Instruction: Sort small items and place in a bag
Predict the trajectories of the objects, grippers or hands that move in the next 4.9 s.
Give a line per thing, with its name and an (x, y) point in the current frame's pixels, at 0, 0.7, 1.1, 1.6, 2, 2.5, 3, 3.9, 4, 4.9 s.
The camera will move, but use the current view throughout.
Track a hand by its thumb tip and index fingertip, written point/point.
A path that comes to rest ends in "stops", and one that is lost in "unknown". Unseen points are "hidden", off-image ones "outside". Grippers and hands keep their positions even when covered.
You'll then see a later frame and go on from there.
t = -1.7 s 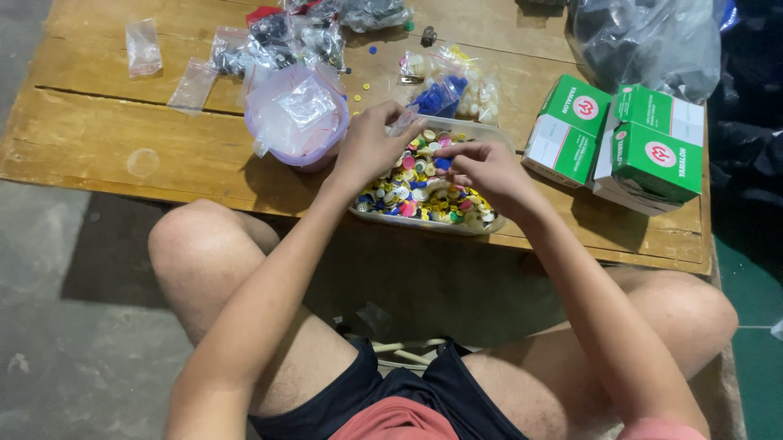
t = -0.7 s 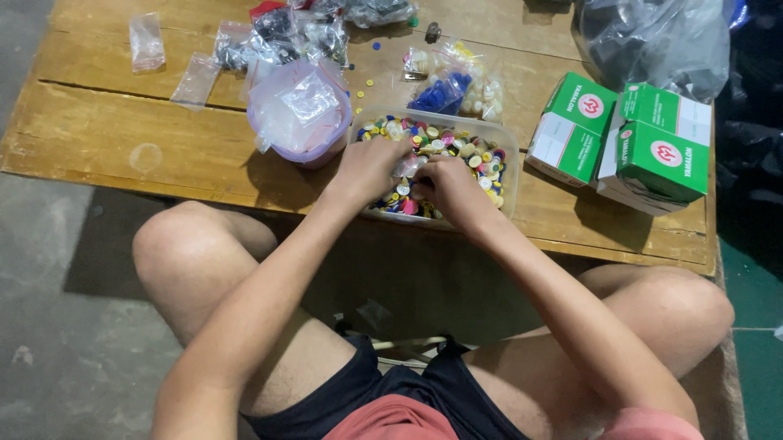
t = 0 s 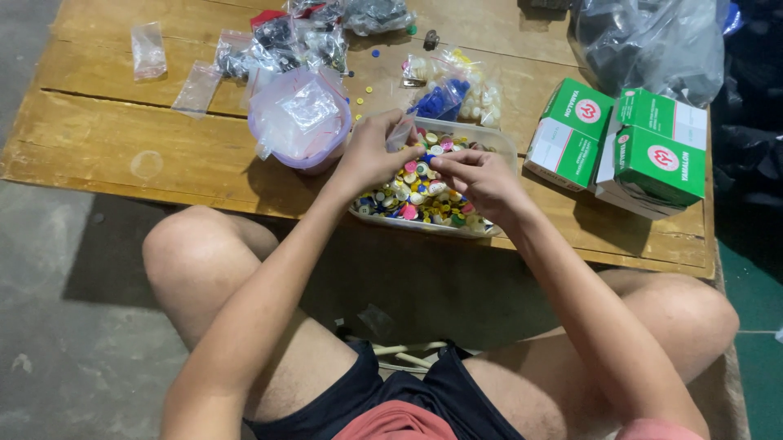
small clear zip bag: (401, 134) (418, 136) (414, 140) (432, 154) (437, 162) (437, 157) (440, 167) (442, 156) (444, 157) (445, 165)
handful of blue buttons: (428, 160) (443, 167) (467, 150) (478, 144) (465, 154) (461, 155) (451, 163) hidden hidden hidden
left hand: (421, 152)/(414, 140) (439, 151)/(437, 137) (443, 147)/(426, 148) (467, 172)/(446, 158) (471, 190)/(450, 152) (457, 178)/(435, 164) (456, 186)/(437, 162) (464, 169)/(451, 153) (464, 169)/(452, 153) (472, 178)/(451, 174)
right hand: (432, 162)/(435, 159) (445, 151)/(434, 154) (473, 159)/(452, 138) (490, 158)/(465, 128) (477, 168)/(452, 144) (479, 163)/(457, 148) (461, 166)/(444, 154) (464, 146)/(440, 124) (461, 147)/(438, 125) (459, 150)/(437, 114)

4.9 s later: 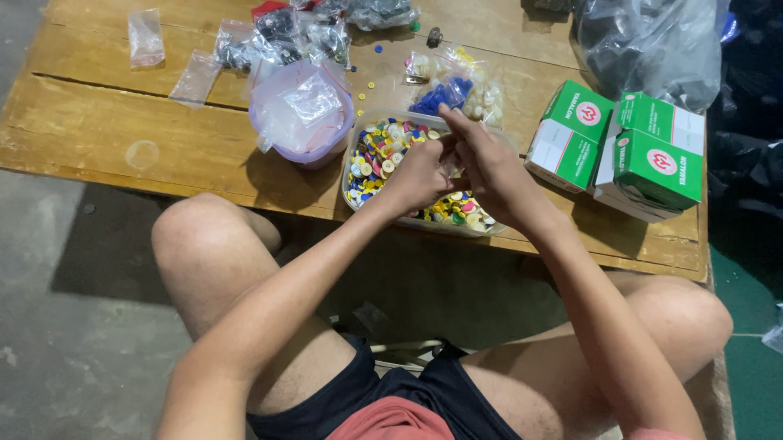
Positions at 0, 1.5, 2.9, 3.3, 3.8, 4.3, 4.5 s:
small clear zip bag: (451, 164) (366, 127) (413, 115) (414, 128) (422, 135) stops
left hand: (479, 178)/(457, 174) (376, 62)/(389, 70) (446, 119)/(425, 108) (432, 143)/(420, 123) (435, 148)/(437, 129) (446, 151)/(440, 140) (444, 149)/(438, 139)
right hand: (467, 149)/(447, 112) (363, 196)/(357, 197) (413, 203)/(399, 195) (410, 202)/(407, 202) (441, 155)/(442, 145) (444, 152)/(443, 139) (447, 153)/(443, 138)

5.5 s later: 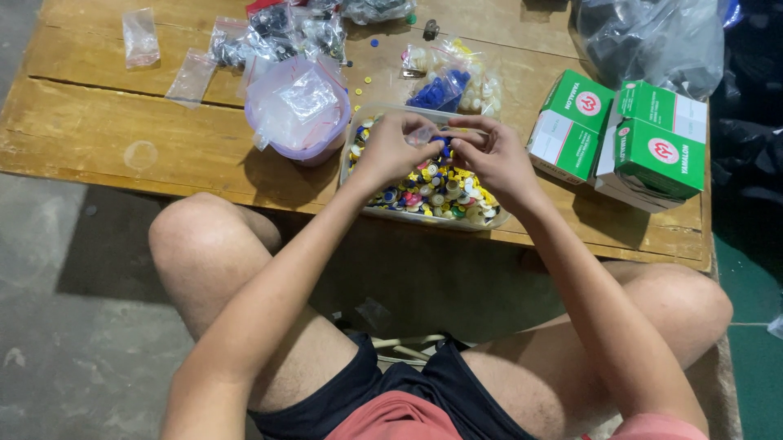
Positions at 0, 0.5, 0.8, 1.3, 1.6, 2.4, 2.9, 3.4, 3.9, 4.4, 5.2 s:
small clear zip bag: (420, 136) (423, 143) (435, 149) (434, 144) (418, 125) (411, 146) (414, 156) (418, 142) (433, 155) (439, 157) (414, 129)
few blue buttons: (443, 147) (449, 145) (456, 142) (452, 138) (450, 128) (454, 127) (449, 139) (446, 143) (444, 147) hidden hidden
left hand: (445, 145)/(440, 133) (449, 148)/(448, 136) (451, 151)/(456, 136) (449, 145)/(454, 130) (447, 128)/(447, 116) (451, 130)/(447, 123) (444, 135)/(444, 129) (454, 127)/(456, 122) (446, 166)/(447, 156) (451, 173)/(452, 161) (436, 139)/(410, 121)
right hand: (450, 143)/(448, 118) (454, 139)/(454, 122) (459, 135)/(460, 121) (453, 133)/(459, 122) (455, 138)/(454, 123) (452, 135)/(454, 116) (442, 151)/(446, 127) (450, 142)/(446, 127) (442, 154)/(439, 133) (451, 153)/(432, 135) (450, 183)/(448, 178)

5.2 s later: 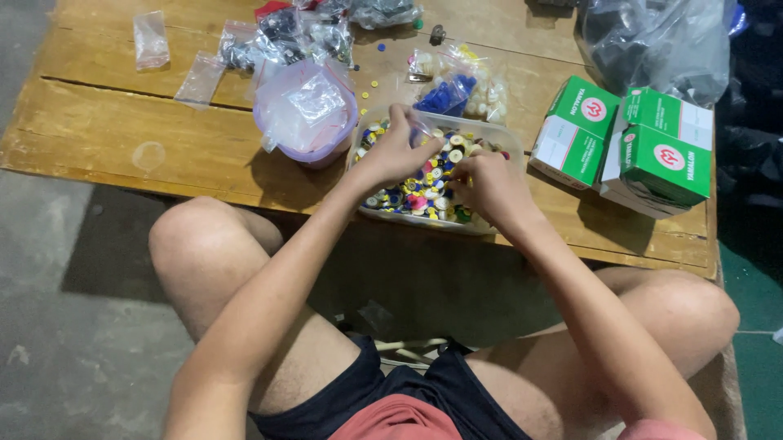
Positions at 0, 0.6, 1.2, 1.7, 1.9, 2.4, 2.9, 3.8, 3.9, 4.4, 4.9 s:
small clear zip bag: (422, 132) (403, 133) (435, 144) (440, 159) (436, 156) (413, 136) (439, 159) (441, 182) (449, 172) (448, 154) (416, 130)
handful of blue buttons: hidden hidden hidden (438, 161) hidden hidden hidden (435, 181) (436, 178) (444, 162) (414, 151)
left hand: (444, 142)/(418, 124) (423, 146)/(414, 122) (445, 161)/(445, 131) (462, 173)/(460, 130) (453, 168)/(451, 136) (421, 101)/(426, 108) (449, 117)/(447, 121) (462, 205)/(456, 184) (473, 185)/(463, 174) (451, 129)/(468, 150) (411, 89)/(437, 98)
right hand: (456, 186)/(454, 181) (441, 186)/(435, 185) (466, 151)/(464, 148) (458, 148)/(446, 129) (455, 149)/(441, 129) (444, 183)/(449, 169) (454, 165)/(454, 155) (474, 142)/(470, 124) (479, 135)/(476, 117) (484, 116)/(463, 98) (449, 199)/(447, 185)

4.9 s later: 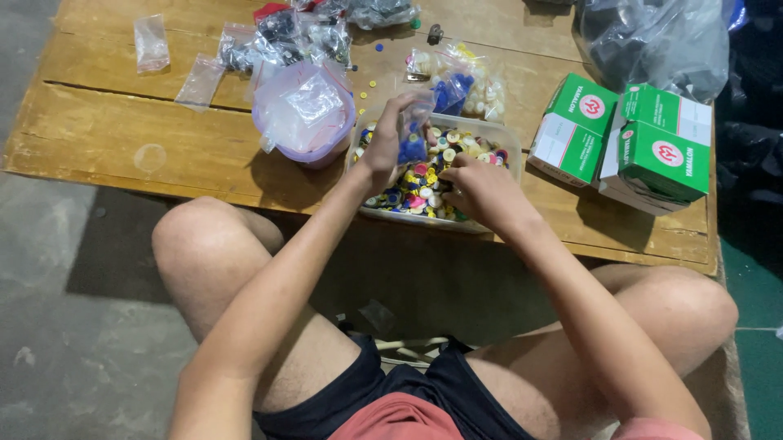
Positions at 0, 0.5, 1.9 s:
left hand: (408, 88)/(435, 96) (417, 92)/(433, 92) (424, 89)/(442, 93)
right hand: (448, 197)/(446, 184) (458, 170)/(451, 165) (456, 154)/(452, 154)

